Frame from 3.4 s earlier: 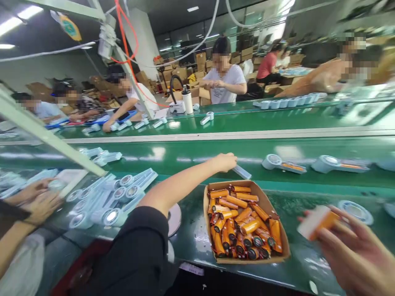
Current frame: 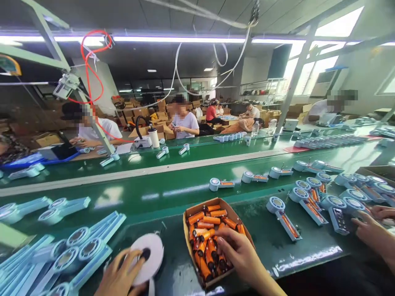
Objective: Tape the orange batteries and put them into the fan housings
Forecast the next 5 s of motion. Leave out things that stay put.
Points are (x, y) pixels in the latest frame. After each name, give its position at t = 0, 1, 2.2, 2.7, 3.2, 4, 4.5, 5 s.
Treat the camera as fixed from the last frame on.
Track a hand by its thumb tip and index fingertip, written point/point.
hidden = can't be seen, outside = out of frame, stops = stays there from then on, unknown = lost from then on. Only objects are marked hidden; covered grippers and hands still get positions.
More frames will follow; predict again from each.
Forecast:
white foam tape roll: hidden (164, 242) (180, 248) (160, 262) (158, 259) stops
orange battery: hidden hidden (201, 233) (239, 219) (261, 229) (190, 185) (188, 190) (191, 198)
light blue fan housing: hidden hidden hidden hidden (149, 220) (186, 187) (187, 189) (187, 196)
right hand: (217, 240)/(212, 243) (199, 230)/(191, 226) (198, 243)/(196, 229) (256, 209)/(260, 203) (278, 228)/(277, 218) (194, 193)/(192, 190) (196, 189)/(197, 191) (212, 205)/(209, 198)

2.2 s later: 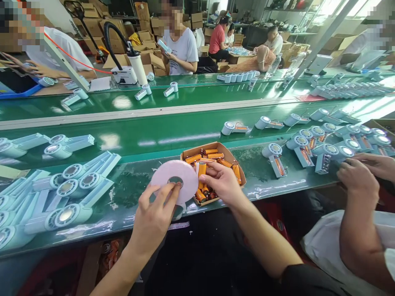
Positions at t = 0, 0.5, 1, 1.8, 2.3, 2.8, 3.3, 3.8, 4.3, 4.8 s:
white foam tape roll: (175, 183) (156, 191) (155, 190) (155, 190) (155, 190) (155, 189) (155, 188) (147, 181) (153, 187) (152, 191)
orange battery: (202, 171) (263, 156) (275, 172) (188, 134) (190, 136) (225, 132) stops
orange battery: hidden hidden hidden hidden hidden hidden (175, 187) (168, 189) (176, 187) (242, 153)
light blue fan housing: hidden hidden (141, 163) (182, 136) (186, 134) (218, 129) stops
left hand: (166, 197)/(182, 183) (143, 205)/(141, 191) (138, 167)/(144, 168) (184, 131)/(182, 135) (182, 131)/(183, 128) (145, 204)/(156, 193) (156, 205)/(158, 193) (140, 200)/(153, 183) (154, 203)/(163, 188) (139, 195)/(135, 181)
right hand: (193, 180)/(190, 169) (258, 151)/(262, 146) (270, 168)/(271, 160) (188, 138)/(186, 136) (191, 133)/(191, 136) (208, 148)/(205, 142) (174, 206)/(183, 193) (160, 247)/(164, 240) (176, 197)/(179, 183) (244, 155)/(253, 145)

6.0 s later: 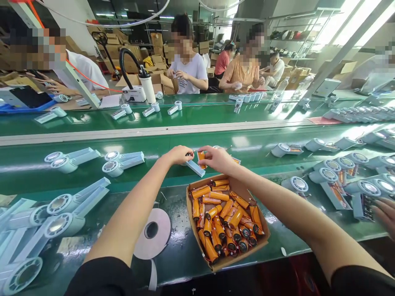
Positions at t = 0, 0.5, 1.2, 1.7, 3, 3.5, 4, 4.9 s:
white foam tape roll: (151, 232) (151, 232) (151, 232) (152, 241) (161, 238) (177, 246) (177, 253) (154, 241)
orange battery: (201, 158) (195, 166) (253, 147) stops
orange battery: hidden hidden hidden hidden (241, 209) (216, 238) (225, 236) (302, 218)
light blue fan housing: (192, 164) (191, 162) (253, 151) stops
light blue fan housing: (122, 164) (122, 164) (122, 164) (122, 164) (122, 164) (122, 164) (122, 164) (180, 164)
left hand: (190, 158)/(191, 160) (194, 157)/(195, 158) (158, 213)/(160, 204) (142, 263)/(151, 250) (154, 260)/(166, 244) (163, 263)/(183, 253) (190, 267)/(189, 257) (177, 166)/(182, 164)
right hand: (199, 161)/(197, 152) (194, 170)/(196, 165) (219, 188)/(217, 185) (197, 253)/(192, 228) (245, 208)/(239, 192) (213, 237)/(198, 230) (212, 249)/(217, 210) (293, 219)/(301, 203)

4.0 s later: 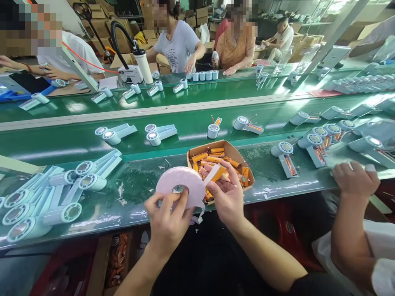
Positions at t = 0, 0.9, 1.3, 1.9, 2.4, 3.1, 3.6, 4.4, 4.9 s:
white foam tape roll: (180, 188) (162, 192) stops
orange battery: hidden (277, 145) (201, 110) (204, 120) (206, 124) (222, 124) (220, 122) (220, 123) (225, 123)
light blue fan housing: (161, 136) (180, 134) (194, 136) (198, 135) (201, 134) (210, 131) (213, 129) (217, 129) (220, 128)
left hand: (190, 199)/(189, 190) (178, 139)/(182, 138) (190, 141)/(193, 142) (197, 139)/(199, 140) (202, 129)/(201, 130) (205, 129)/(207, 130) (208, 128)/(210, 129) (214, 131)/(216, 130) (218, 129)/(219, 129)
right hand: (205, 181)/(210, 160) (267, 160)/(276, 149) (203, 129)/(203, 121) (207, 135)/(203, 129) (209, 140)/(206, 137) (216, 138)/(213, 134) (213, 139)/(209, 138) (220, 135)/(218, 138) (227, 133)/(223, 133)

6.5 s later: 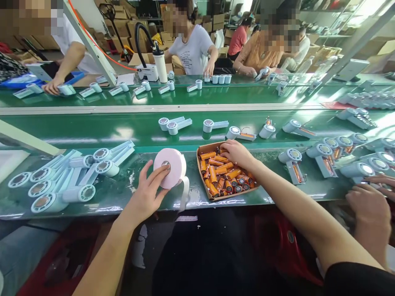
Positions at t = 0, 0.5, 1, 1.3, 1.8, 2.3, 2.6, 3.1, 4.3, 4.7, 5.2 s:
white foam tape roll: (169, 168) (177, 163) (139, 151) (159, 161) (187, 176) (193, 184) (191, 184) (175, 193) hidden (170, 149) (170, 149)
orange battery: hidden hidden hidden hidden (230, 166) (226, 169) (220, 178) (307, 135) (280, 135) (243, 132) (248, 134)
light blue fan housing: (215, 125) (215, 125) (215, 125) (215, 125) (215, 125) (215, 125) (215, 125) (215, 125) (237, 129) (238, 129) (243, 129)
left hand: (165, 185)/(171, 169) (171, 182)/(182, 167) (149, 173)/(137, 153) unknown
right hand: (223, 152)/(220, 152) (218, 152)/(215, 154) (197, 233)/(198, 225) (214, 176)/(208, 174) (223, 170)/(217, 158) (219, 174)/(215, 162) (216, 190)/(208, 172) (295, 140)/(297, 127) (276, 137)/(281, 130) (241, 135)/(238, 130) (247, 137)/(242, 133)

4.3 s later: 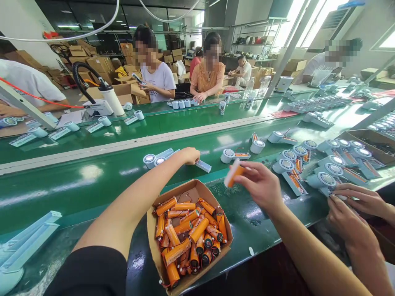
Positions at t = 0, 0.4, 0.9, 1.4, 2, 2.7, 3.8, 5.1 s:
white foam tape roll: hidden (117, 211) (117, 211) (103, 232) outside outside outside outside
orange battery: (235, 174) (207, 162) (210, 166) (195, 192) stops
light blue fan housing: (197, 162) (200, 161) (201, 164) (180, 196) stops
left hand: (190, 166)/(193, 166) (202, 158)/(201, 157) (158, 164)/(158, 167) (79, 255)/(80, 242) outside outside outside outside
right hand: (232, 177)/(236, 166) (206, 166)/(201, 160) (210, 169)/(205, 165) (218, 236)/(211, 235) outside outside outside outside

